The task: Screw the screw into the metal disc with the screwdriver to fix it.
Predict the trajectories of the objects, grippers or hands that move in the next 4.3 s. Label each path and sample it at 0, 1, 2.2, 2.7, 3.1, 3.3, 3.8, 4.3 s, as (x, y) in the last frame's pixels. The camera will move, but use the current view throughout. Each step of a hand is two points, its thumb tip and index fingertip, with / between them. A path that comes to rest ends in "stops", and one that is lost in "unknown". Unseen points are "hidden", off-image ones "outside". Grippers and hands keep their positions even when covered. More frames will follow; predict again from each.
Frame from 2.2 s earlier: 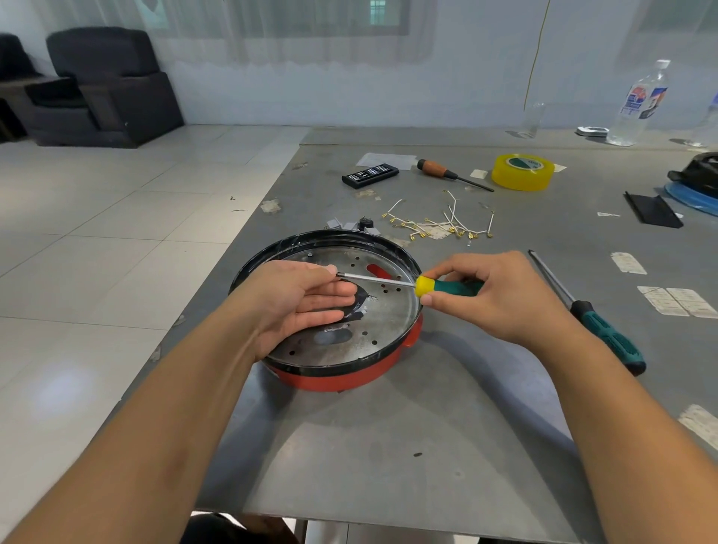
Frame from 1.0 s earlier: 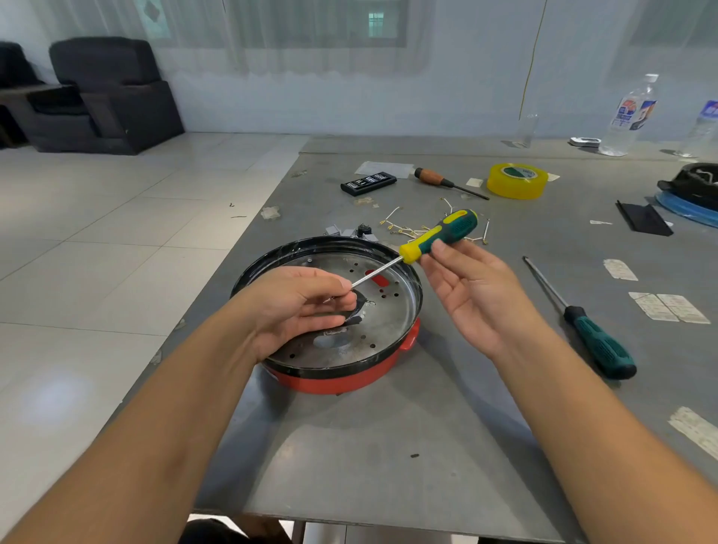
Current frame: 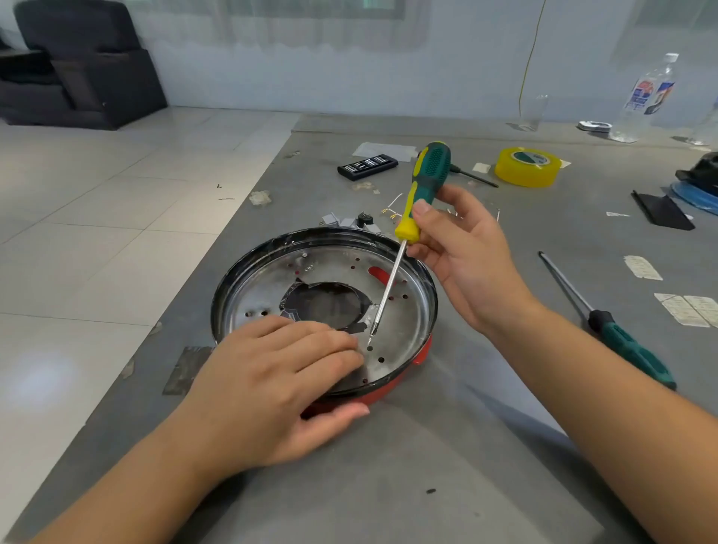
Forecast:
green and yellow screwdriver: (407, 230) (386, 259) (368, 265) (382, 273) (380, 283) (372, 291) (388, 289) (384, 291)
small silver screw: (369, 342) (366, 376) (365, 386) (368, 391) hidden hidden hidden hidden
left hand: (361, 399)/(350, 358) (363, 393)/(341, 369) (368, 401)/(340, 373) (341, 360)/(350, 367) (343, 365)/(348, 380) stops
right hand: (416, 206)/(418, 191) (385, 234)/(391, 201) (350, 270)/(373, 155) (369, 187)/(385, 159) (377, 189)/(324, 170) (333, 202)/(309, 194) (349, 191)/(355, 211) (342, 183)/(370, 209)

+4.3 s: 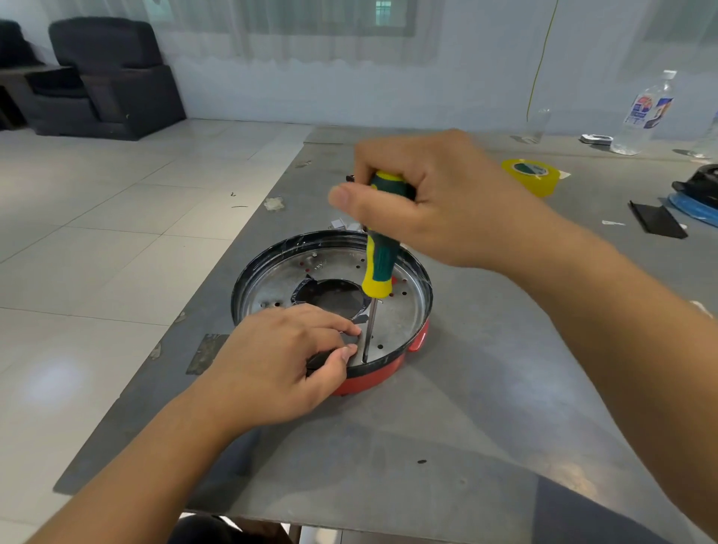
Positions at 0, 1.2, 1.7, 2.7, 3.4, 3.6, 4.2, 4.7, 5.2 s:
green and yellow screwdriver: (379, 275) (388, 278) (387, 275) (381, 273) (389, 280) (388, 279) (388, 279) (400, 265) (428, 257)
left hand: (345, 346)/(352, 361) (346, 345)/(355, 357) (346, 347)/(354, 358) (346, 347)/(352, 357) (366, 374)/(350, 362) (363, 388)/(347, 360) (360, 387)/(346, 360) (372, 373)/(358, 351) (339, 285)/(339, 302)
right hand: (346, 185)/(369, 207) (386, 186)/(370, 206) (383, 194)/(356, 196) (363, 181)/(374, 207) (365, 221)/(346, 209) (391, 239)/(356, 215) (362, 236)/(382, 215) (389, 209)/(403, 198) (453, 237)/(475, 226)

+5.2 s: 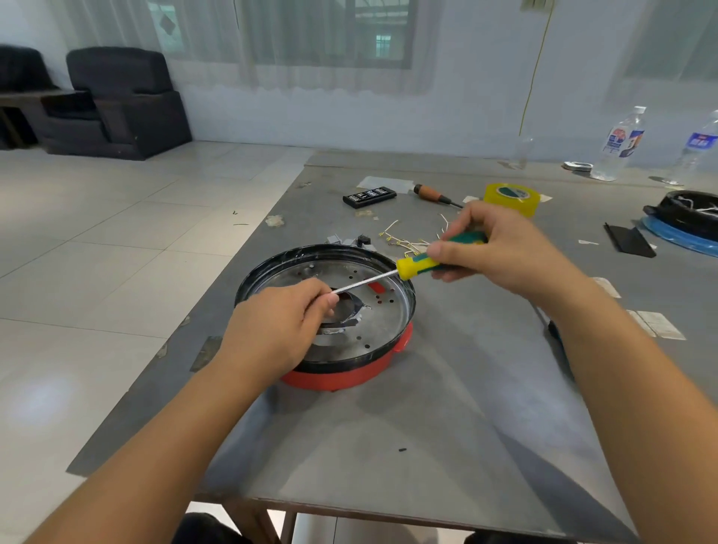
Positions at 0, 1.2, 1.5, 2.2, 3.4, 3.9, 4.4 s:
green and yellow screwdriver: (409, 267) (439, 284) (424, 291) (433, 311) (453, 299) (440, 319) (440, 319)
metal disc with black rim and red base: (325, 311) (325, 313) (329, 313) (335, 315) (339, 309) stops
left hand: (331, 291)/(330, 306) (350, 381)/(370, 330) (300, 381)/(358, 346) (369, 378)/(378, 316) (265, 276)/(299, 294) (301, 309)/(312, 329) (300, 310)/(315, 331)
right hand: (427, 248)/(448, 240) (415, 277)/(408, 290) (396, 293)/(412, 304) (404, 291)/(409, 307) (446, 296)/(445, 306) (460, 272)/(462, 278) (455, 260)/(457, 264)

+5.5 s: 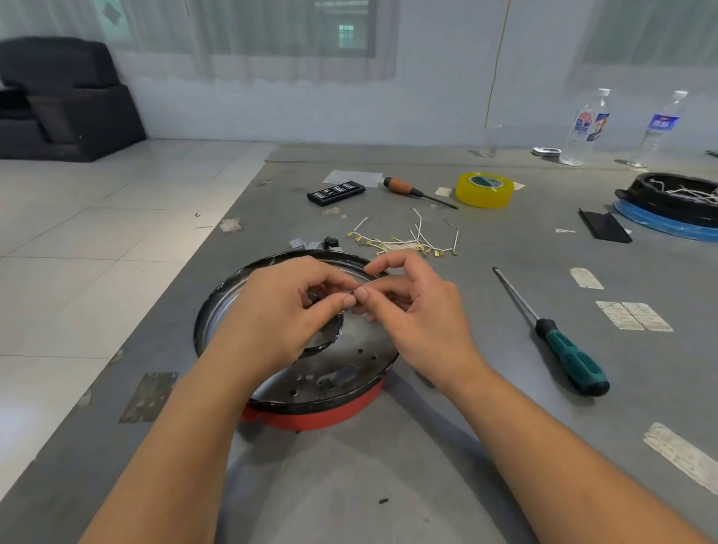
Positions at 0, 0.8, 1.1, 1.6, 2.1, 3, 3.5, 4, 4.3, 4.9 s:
green and yellow screwdriver: hidden (417, 329) (418, 323) (399, 280) (396, 288) (387, 292) (386, 289) (360, 246) (366, 237) (396, 229)
small silver screw: (355, 293) hidden hidden hidden (302, 255) (300, 265) (290, 254) (258, 255) (264, 254) (313, 284)
left hand: (351, 299)/(361, 287) (328, 290)/(337, 289) (321, 286)/(329, 288) (297, 266)/(299, 259) (293, 266)/(302, 257) (294, 263)/(303, 264) (328, 264)/(341, 270) (297, 248)/(309, 250) (303, 245)/(320, 246) (284, 296)/(308, 296)
right hand: (358, 291)/(368, 271) (402, 336)/(409, 315) (402, 329)/(420, 327) (407, 286)/(396, 258) (404, 296)/(396, 276) (397, 301)/(391, 275) (393, 299)/(386, 276) (400, 247)/(411, 221) (391, 220)/(410, 221) (417, 199)/(442, 186)

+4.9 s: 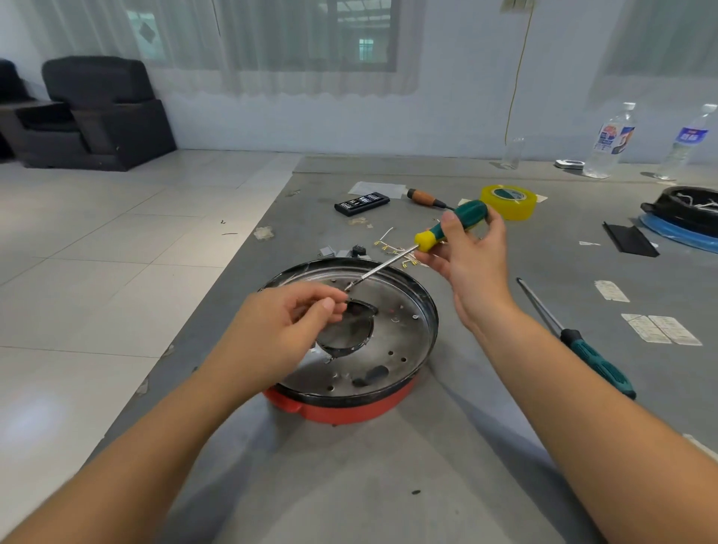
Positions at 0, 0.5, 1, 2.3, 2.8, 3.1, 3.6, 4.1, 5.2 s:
green and yellow screwdriver: (425, 240) (393, 252) (375, 285) (358, 290) (361, 299) (357, 297) (350, 314) (347, 310) (363, 310)
small silver screw: (347, 289) (345, 342) (355, 390) (347, 390) (351, 394) (351, 396) hidden hidden hidden
left hand: (325, 300)/(347, 300) (337, 392)/(328, 368) (341, 410)/(326, 369) (340, 410)/(325, 371) (341, 409)/(324, 372) (342, 410)/(324, 374) (325, 369)/(327, 375) (373, 342)/(364, 332) (373, 341)/(376, 330)
right hand: (447, 213)/(471, 200) (404, 212)/(436, 177) (375, 243)/(396, 192) (348, 252)/(366, 182) (328, 264)/(335, 191) (366, 223)/(327, 210) (323, 209)/(332, 246) (281, 218)/(356, 248) (320, 249)/(346, 248)

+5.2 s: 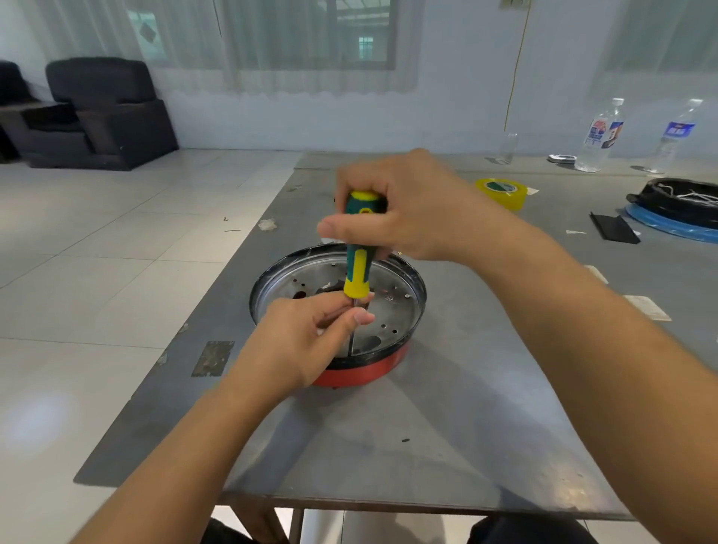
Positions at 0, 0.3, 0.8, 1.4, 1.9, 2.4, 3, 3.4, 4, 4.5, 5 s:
green and yellow screwdriver: (358, 277) (354, 278) (355, 276) (358, 274) (357, 274) (344, 280) (348, 278) (339, 271) (339, 276) (351, 262) (345, 278)
metal disc with black rim and red base: (338, 307) (338, 307) (338, 308) (337, 307) (337, 308) (337, 308) (337, 307) (336, 305) (338, 306) (316, 269) (298, 259)
left hand: (367, 306)/(370, 300) (358, 378)/(356, 336) (357, 372)/(355, 335) (356, 371)/(356, 333) (356, 369)/(356, 334) (355, 371)/(351, 344) (352, 384)/(345, 352) (355, 376)/(357, 308) (360, 372)/(354, 300) (340, 349)/(321, 291) (327, 332)/(305, 277)
right hand: (321, 222)/(343, 223) (347, 207)/(315, 201) (351, 211)/(312, 193) (358, 213)/(318, 199) (352, 204)/(322, 198) (294, 211)/(336, 218) (310, 208)/(322, 222) (334, 210)/(300, 196) (313, 220)/(305, 209) (350, 210)/(336, 195) (324, 253)/(365, 236)

